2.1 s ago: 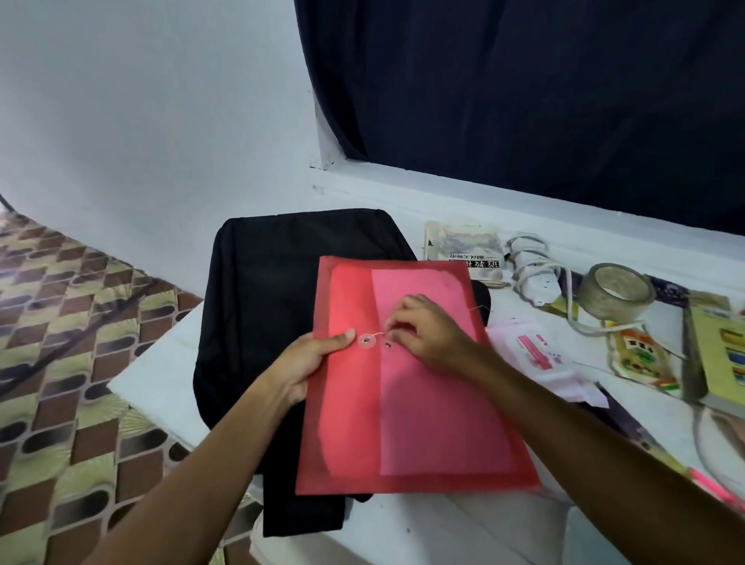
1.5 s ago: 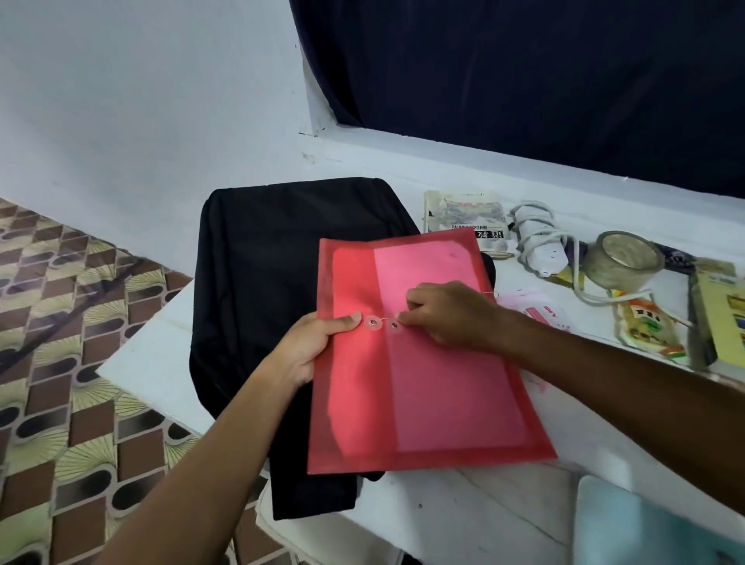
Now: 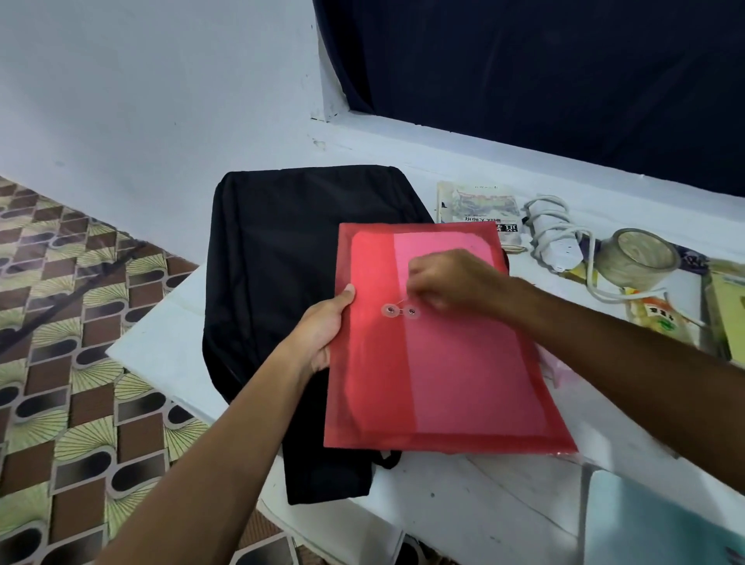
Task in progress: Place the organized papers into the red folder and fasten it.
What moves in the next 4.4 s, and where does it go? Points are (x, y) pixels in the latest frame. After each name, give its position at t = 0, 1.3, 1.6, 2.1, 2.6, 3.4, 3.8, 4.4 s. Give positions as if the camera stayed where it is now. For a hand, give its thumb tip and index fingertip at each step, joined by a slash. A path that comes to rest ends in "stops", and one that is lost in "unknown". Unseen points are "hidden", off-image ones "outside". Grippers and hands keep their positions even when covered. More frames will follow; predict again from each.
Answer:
red plastic folder: (436, 338) (437, 346) (436, 354) (441, 350) (439, 360) (447, 359) (426, 333) (334, 223)
left hand: (357, 288)/(371, 311) (360, 287)/(370, 310) (360, 290)/(373, 310) (360, 286)/(378, 312) (359, 287)/(377, 312) (369, 292)/(387, 316) (391, 225)/(403, 263) (402, 51)/(339, 92)
right hand: (427, 283)/(421, 297) (412, 307)/(408, 311) (375, 316)/(371, 321) (418, 307)/(411, 315) (384, 315)/(387, 326) (427, 313)/(433, 319) (460, 204)/(476, 155) (466, 277)/(454, 226)

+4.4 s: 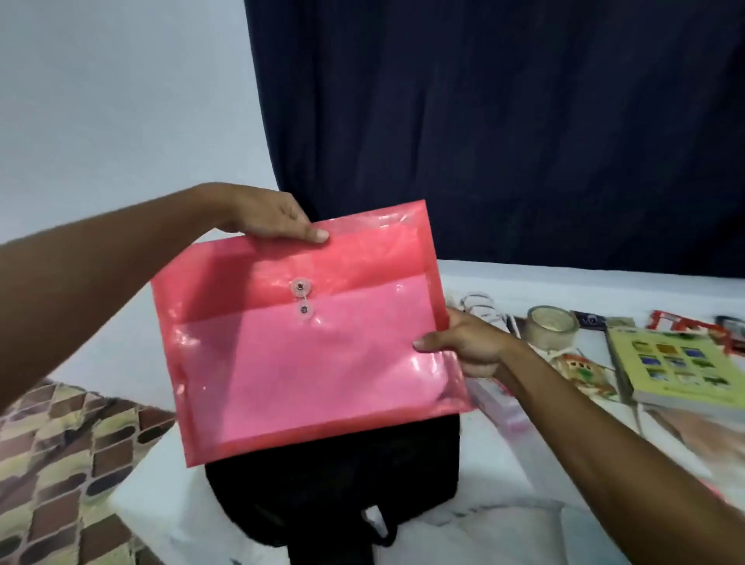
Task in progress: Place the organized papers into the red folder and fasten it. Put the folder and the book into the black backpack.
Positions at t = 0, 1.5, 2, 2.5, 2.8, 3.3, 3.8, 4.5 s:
red plastic folder: (312, 335) (443, 523) (468, 504) (467, 499) (475, 494) (442, 453) (369, 399) (335, 388)
black backpack: (332, 472) (257, 416) (290, 417) (293, 383) (293, 385) (288, 394) (296, 418) (303, 431)
left hand: (338, 236)/(305, 258) (276, 349)/(289, 361) (278, 381)/(294, 366) (342, 432)/(318, 381) (338, 421)/(320, 375) (321, 357)/(300, 352) (324, 339)/(306, 333) (325, 339)/(305, 330)
right hand: (408, 355)/(394, 323) outside outside outside/(565, 542) (568, 549)/(564, 540) (515, 510)/(510, 499) (398, 437)/(384, 400) (333, 409)/(325, 400)

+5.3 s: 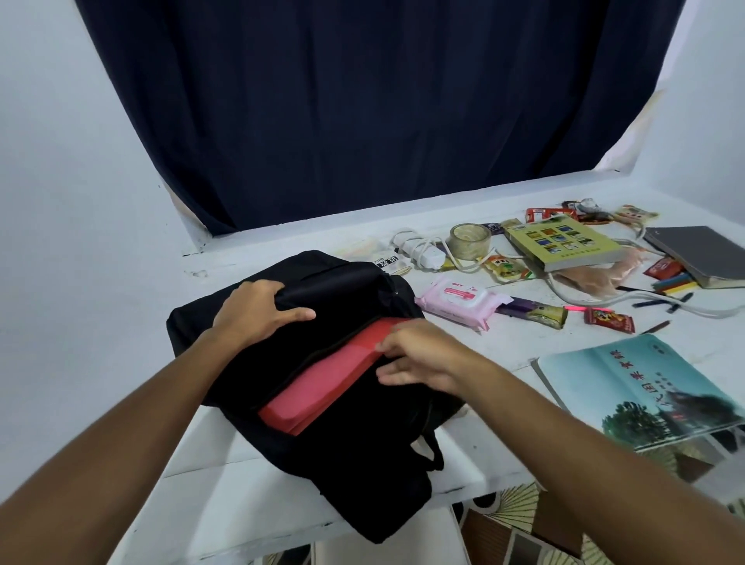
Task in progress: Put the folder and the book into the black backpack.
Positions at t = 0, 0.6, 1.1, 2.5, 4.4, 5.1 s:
red plastic folder: (326, 379) (345, 373) stops
black backpack: (314, 373) (318, 371) (315, 368) (343, 381) (364, 322) (357, 327)
teal book: (634, 390) (640, 396) (619, 399) (329, 313) (325, 323) (325, 323)
worn white book with black title strip: (375, 259) (375, 259) (375, 259) (375, 259) (379, 243) (390, 157)
left hand: (318, 311)/(284, 309) (332, 322)/(295, 319) (314, 325)/(283, 328) (307, 249)/(281, 257) (330, 230)/(294, 261) (323, 245)/(281, 272)
right hand: (377, 350)/(378, 341) (590, 348)/(645, 316) (626, 387)/(688, 345) (348, 315)/(338, 306) (376, 265)/(379, 265) (413, 170)/(411, 158)

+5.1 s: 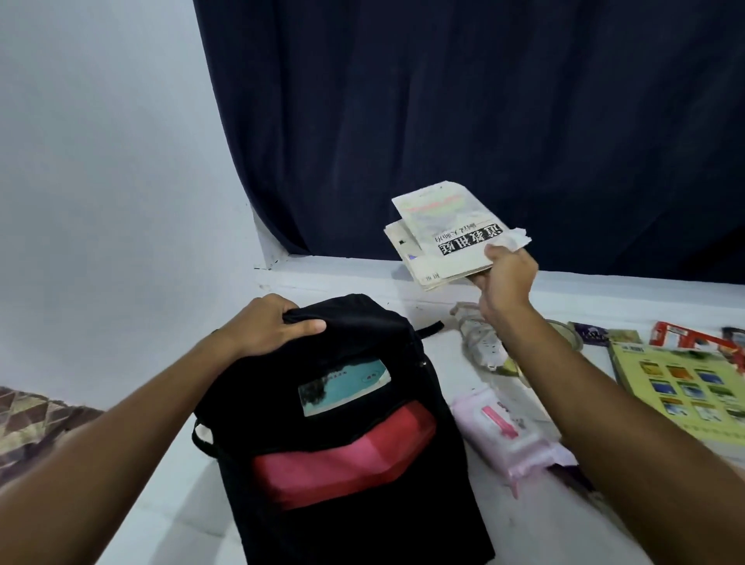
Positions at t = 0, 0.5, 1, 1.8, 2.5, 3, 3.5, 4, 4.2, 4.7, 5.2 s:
black backpack: (340, 431) (320, 454) (326, 447) (320, 461) (353, 441) (350, 449) (351, 452) (350, 451) (349, 465) (348, 464) (339, 444)
worn white book with black title strip: (454, 233) (404, 433) (344, 375) (341, 378) (355, 380) (355, 380) (355, 380) (355, 380) (355, 380) (355, 380) hidden
thick yellow book: (684, 394) (684, 394) (684, 394) (684, 394) (684, 394) (703, 402) (668, 381) (495, 308) (443, 390) (368, 371) (348, 356)
left hand: (331, 324)/(287, 336) (322, 309)/(309, 319) (327, 304)/(295, 315) (338, 323)/(292, 331) (359, 323)/(324, 335) (364, 327)/(326, 342) (359, 331)/(318, 344) (350, 329)/(318, 341) (347, 325)/(307, 341) (350, 309)/(313, 319) (348, 300)/(307, 313)
right hand: (481, 252)/(481, 238) (450, 374)/(428, 366) (365, 379)/(364, 363) (346, 402)/(337, 390) (572, 349)/(568, 344) (642, 447)/(670, 431) (672, 382)/(669, 398) (574, 353)/(550, 330) (538, 406)/(488, 376) (404, 382)/(401, 369) (348, 363)/(364, 376)

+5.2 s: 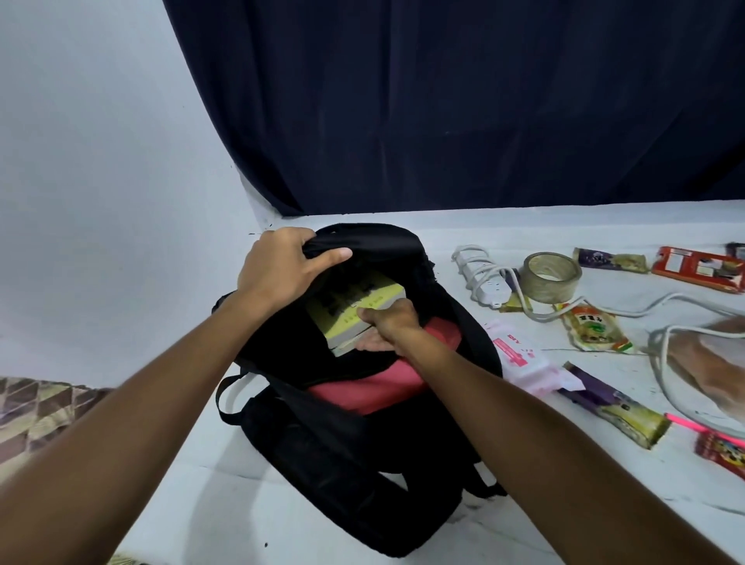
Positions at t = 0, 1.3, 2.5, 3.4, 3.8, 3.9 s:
black backpack: (355, 384) (358, 386) (358, 398) (371, 387) (403, 394) (427, 401)
thick yellow book: (355, 306) (367, 328) stops
pink wet wipes pack: (521, 359) (521, 359) (567, 372) (593, 360) stops
left hand: (349, 246)/(309, 263) (348, 300)/(317, 318) (353, 330)/(334, 334) (283, 360)/(259, 391) (311, 337)/(301, 361) (335, 334)/(325, 356)
right hand: (355, 312)/(372, 325) (437, 334)/(456, 286) (541, 371)/(542, 345) (411, 288)/(418, 305) (454, 299)/(471, 304) (483, 303)/(498, 314)

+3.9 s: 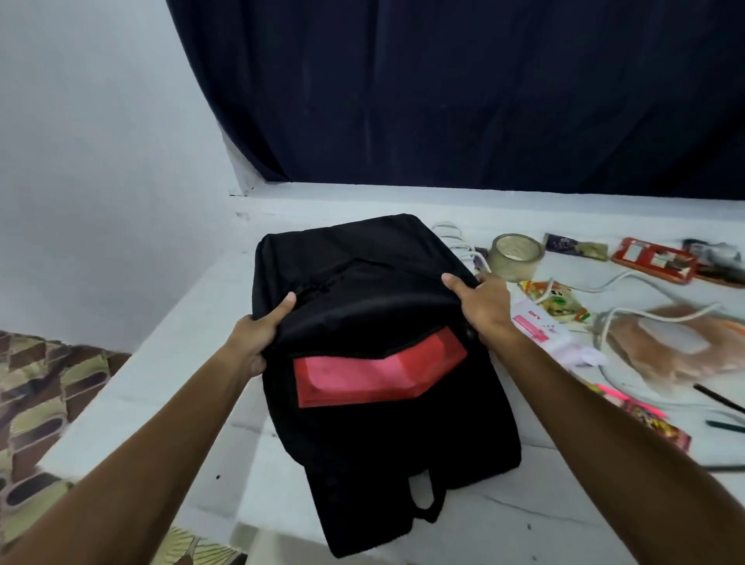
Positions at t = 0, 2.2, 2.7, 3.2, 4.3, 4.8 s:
black backpack: (382, 361) (390, 360) (390, 364) (391, 363) (395, 363) (405, 405)
gray notebook: hidden outside outside outside (698, 237) (455, 348)
left hand: (297, 291)/(290, 315) (434, 271)/(396, 273) (435, 276)/(397, 280) (435, 276)/(397, 277) (435, 277)/(396, 280) (445, 260)/(399, 264)
right hand: (443, 274)/(457, 286) outside unknown

